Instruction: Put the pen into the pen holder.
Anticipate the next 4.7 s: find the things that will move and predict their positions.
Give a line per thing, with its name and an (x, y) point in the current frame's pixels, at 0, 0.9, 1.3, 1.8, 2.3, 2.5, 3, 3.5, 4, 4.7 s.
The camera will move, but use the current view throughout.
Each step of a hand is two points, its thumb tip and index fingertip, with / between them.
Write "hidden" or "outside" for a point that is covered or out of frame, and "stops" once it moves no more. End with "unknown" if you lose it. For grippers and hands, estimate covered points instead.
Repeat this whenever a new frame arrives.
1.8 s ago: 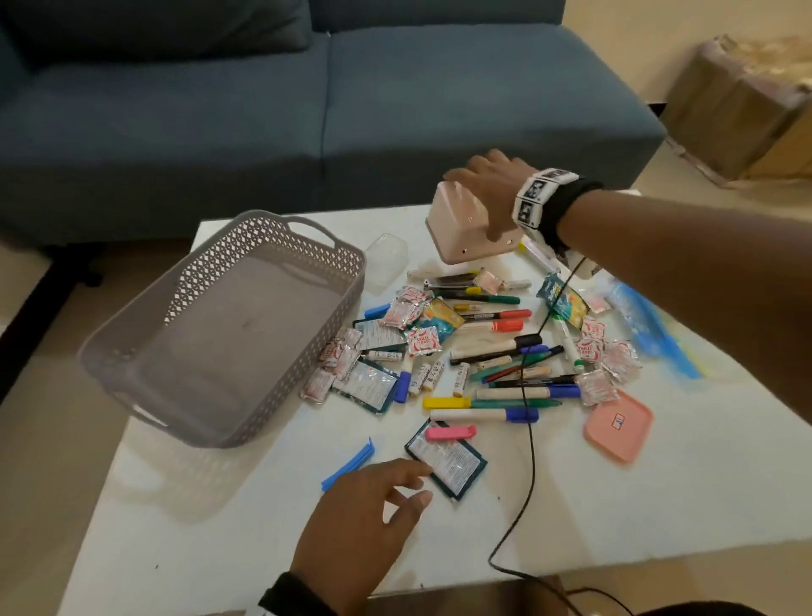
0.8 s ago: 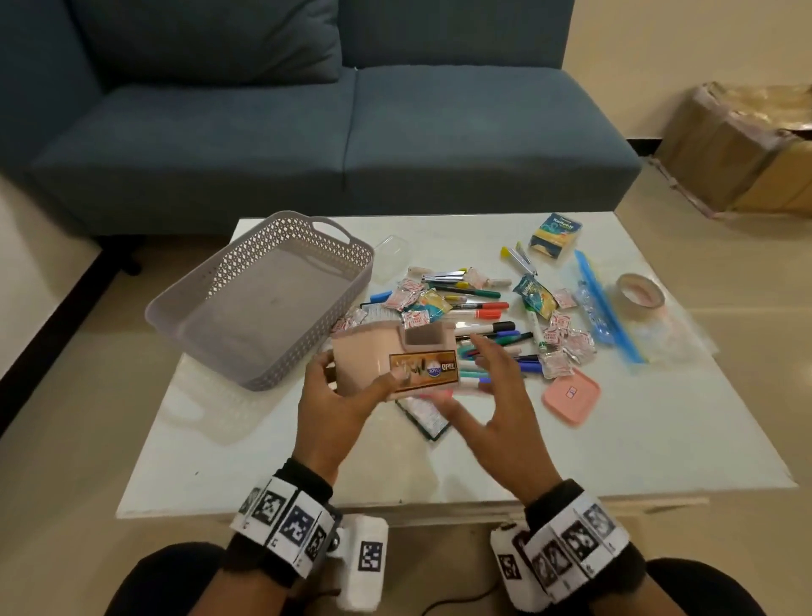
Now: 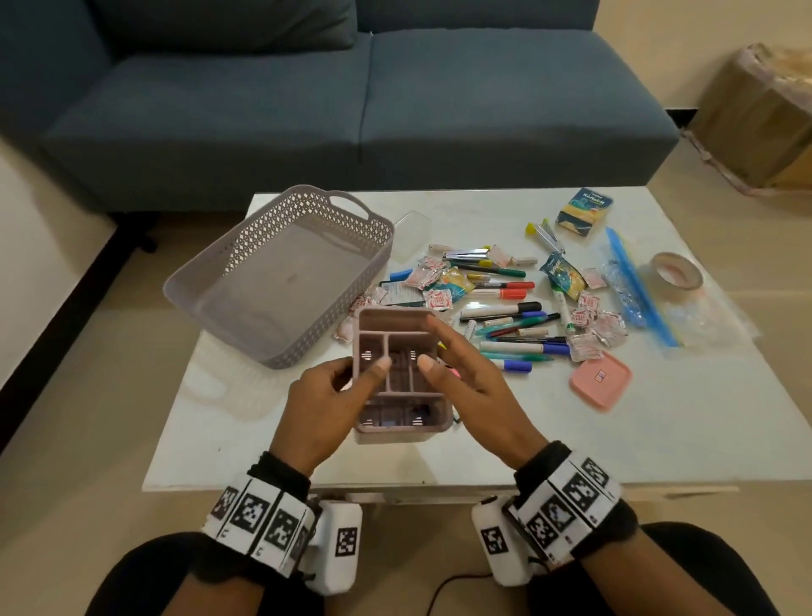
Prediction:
pink pen holder: (401, 373) (309, 366) (367, 390) (372, 412) stops
white marker with blue cap: (506, 365) (506, 365) (506, 365) (514, 358) (607, 400) (628, 456) (646, 471) (676, 334) (623, 312) (600, 311)
pair of white markers with blue and black caps: (513, 329) (513, 329) (513, 329) (513, 329) (513, 329) (513, 329) (558, 349) (566, 343) (533, 302) (520, 221)
left hand: (381, 357)/(388, 375) (267, 349)/(274, 348) (333, 367)/(336, 371) (420, 322)/(423, 304) (515, 344)/(522, 336) (517, 354)/(519, 341) (522, 336)/(526, 325) (526, 338)/(519, 327) (506, 306)/(495, 294) (507, 235)/(494, 223)
right hand: (422, 358)/(427, 315) (450, 363)/(432, 359) (502, 340)/(491, 325) (540, 371)/(542, 365) (587, 352)/(591, 333) (582, 411)/(588, 372) (656, 489)/(645, 458) (657, 331)/(661, 339) (602, 308)/(608, 315) (582, 308)/(581, 312)

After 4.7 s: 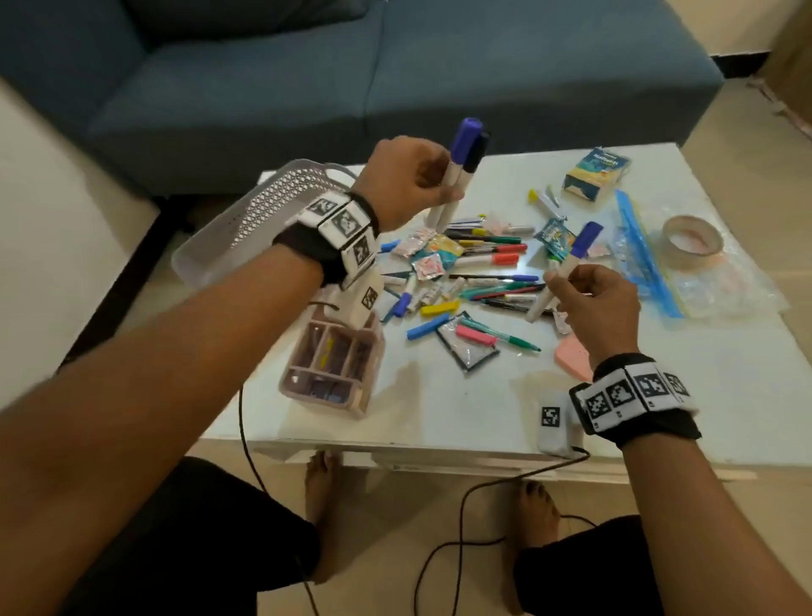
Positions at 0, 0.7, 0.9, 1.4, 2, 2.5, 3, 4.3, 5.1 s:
white marker with blue cap: (565, 271) (388, 263) (365, 267) (332, 280) (330, 301) (328, 310) stops
pair of white markers with blue and black caps: (457, 173) (250, 265) (263, 276) (267, 273) (292, 300) stops
white marker with red cap: (490, 259) (490, 259) (490, 259) (490, 259) (490, 259) (490, 259) (490, 259) (529, 330) (572, 288)
left hand: (460, 192)/(450, 180) (283, 282)/(283, 264) (298, 294)/(299, 279) (302, 293)/(298, 277) (316, 317)/(301, 302) (306, 323)/(304, 286) (322, 325)/(331, 317) (473, 419)/(457, 383) (449, 280)/(426, 240)
right hand: (548, 269)/(553, 275) (375, 275)/(381, 264) (350, 278)/(361, 267) (321, 293)/(325, 283) (329, 302)/(331, 295) (341, 310)/(336, 301) (488, 312)/(487, 306) (513, 314)/(521, 313) (577, 261)/(579, 266)

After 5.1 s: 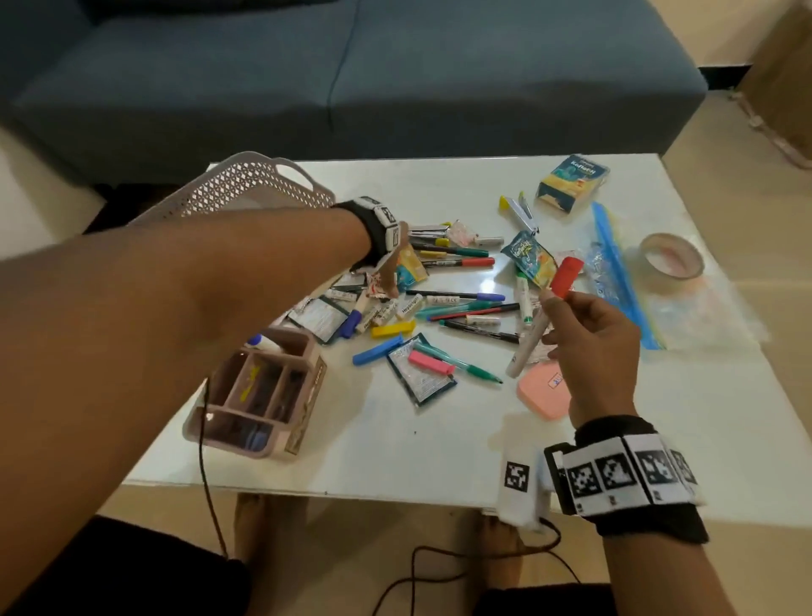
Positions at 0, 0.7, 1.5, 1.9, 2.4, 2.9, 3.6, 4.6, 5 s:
white marker with red cap: (544, 316) (526, 318) (504, 309) (459, 310) (368, 334) (402, 344) (309, 300) (21, 245) (82, 237)
white marker with blue cap: (358, 312) (358, 312) (360, 291) (321, 180) (351, 347) (397, 337) (305, 297) (21, 244) (90, 243)
white marker with green cap: (524, 298) (524, 298) (524, 298) (524, 298) (524, 298) (524, 298) (522, 290) (301, 289) (288, 319)
left hand: (410, 300)/(390, 251) (401, 228)/(391, 216) (391, 267)/(366, 264) (286, 210)/(294, 209) (345, 356)/(365, 344) (396, 382)/(409, 368) (335, 341)/(351, 332) (126, 264)/(135, 260) (170, 274)/(183, 258)
right hand: (549, 290)/(552, 295) (529, 289)/(534, 293) (503, 284)/(509, 286) (469, 289)/(468, 297) (385, 316)/(396, 314) (413, 330)/(411, 317) (505, 301)/(536, 305) (286, 312)/(300, 309) (280, 345)/(300, 318)

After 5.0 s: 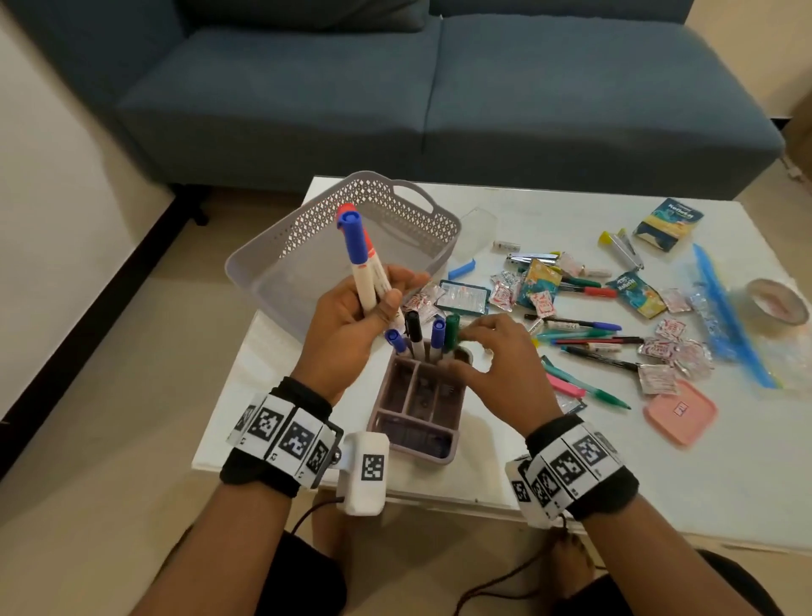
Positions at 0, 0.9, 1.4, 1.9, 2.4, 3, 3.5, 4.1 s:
white marker with red cap: (372, 259) (499, 326) (465, 342) (457, 332) (443, 338) stops
white marker with blue cap: (360, 263) (484, 322) (446, 335) (443, 334) (430, 343) stops
white marker with green cap: (450, 335) (420, 343) stops
bunch of green and blue pens: (586, 385) (586, 385) (586, 385) (586, 385) (586, 385) (601, 371) (613, 360) (732, 337)
black pen: (600, 358) (600, 358) (600, 358) (600, 358) (600, 358) (600, 358) (600, 358) (632, 365)
left hand: (395, 291)/(410, 279) (387, 315)/(378, 287) (420, 343)/(416, 311) (412, 341)/(424, 310) (403, 365)/(389, 341) (380, 337)/(376, 332) (600, 305)/(604, 297) (619, 353)/(612, 347)
right hand: (446, 360)/(456, 335) (483, 322)/(489, 312) (445, 353)/(449, 342) (453, 343)/(445, 310) (462, 394)/(472, 370) (562, 363)/(552, 349) (625, 387)/(627, 380) (704, 345)/(713, 340)

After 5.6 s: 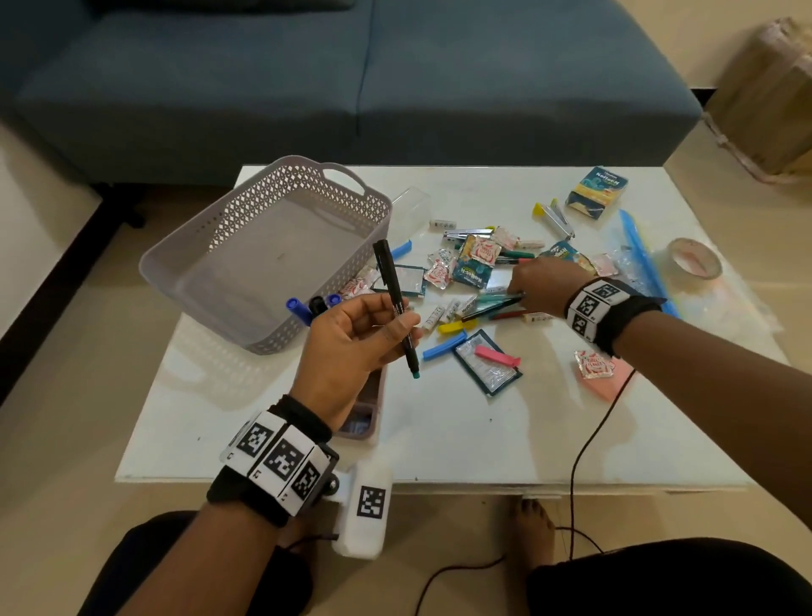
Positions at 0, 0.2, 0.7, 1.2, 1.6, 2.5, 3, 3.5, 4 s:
bunch of green and blue pens: (495, 305) (493, 299) (437, 318) (347, 371) (349, 396) (354, 423) (362, 421) stops
black pen: (397, 309) (374, 311) (310, 368) (319, 407) (330, 424) (339, 426) stops
red pen with black cap: (515, 314) (515, 314) (515, 314) (515, 314) (515, 314) (515, 314) (515, 314) (499, 317) (581, 287)
left hand: (407, 322)/(403, 304) (382, 326)/(381, 304) (320, 391)/(314, 365) (324, 427)/(321, 398) (333, 403)/(335, 375) (355, 447)/(353, 412) (335, 396)/(341, 379) (473, 452)/(472, 396) (469, 456)/(459, 397)
right hand: (524, 295)/(521, 297) (529, 290)/(526, 294) (418, 354)/(415, 343) (344, 400)/(336, 382) (344, 412)/(338, 401) (362, 440)/(356, 412) (407, 428)/(398, 378) (505, 305)/(499, 305) (609, 274)/(616, 272)

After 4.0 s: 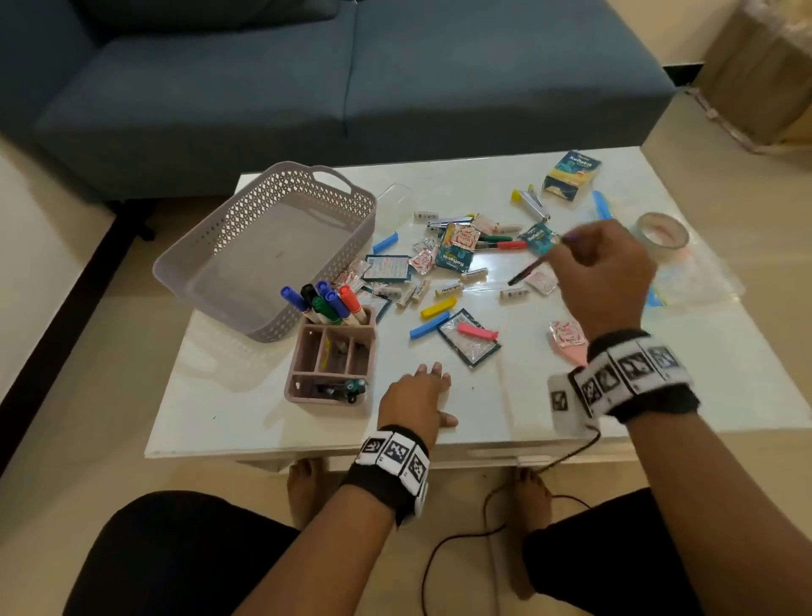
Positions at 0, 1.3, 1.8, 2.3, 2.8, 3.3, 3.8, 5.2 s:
red pen with black cap: (539, 260) (595, 258) (576, 261) (472, 278) (339, 343) (328, 376) (323, 387) (373, 384)
pair of black pens with red and green caps: (501, 241) (529, 240) (503, 165) (246, 314) (294, 378) (292, 382) (280, 376) (329, 391)
left hand: (453, 421)/(443, 370) (515, 239)/(511, 237) (518, 163)/(506, 155) (259, 309)/(251, 287) (308, 392)/(312, 369) (271, 368)/(274, 349) (276, 376)/(285, 357) (296, 382)/(300, 381)
right hand: (558, 246)/(564, 244) (562, 285)/(564, 285) (552, 271)/(547, 275) (467, 278)/(463, 281) (335, 351)/(337, 338) (312, 389)/(307, 361) (333, 379)/(332, 371) (371, 334)/(364, 303)

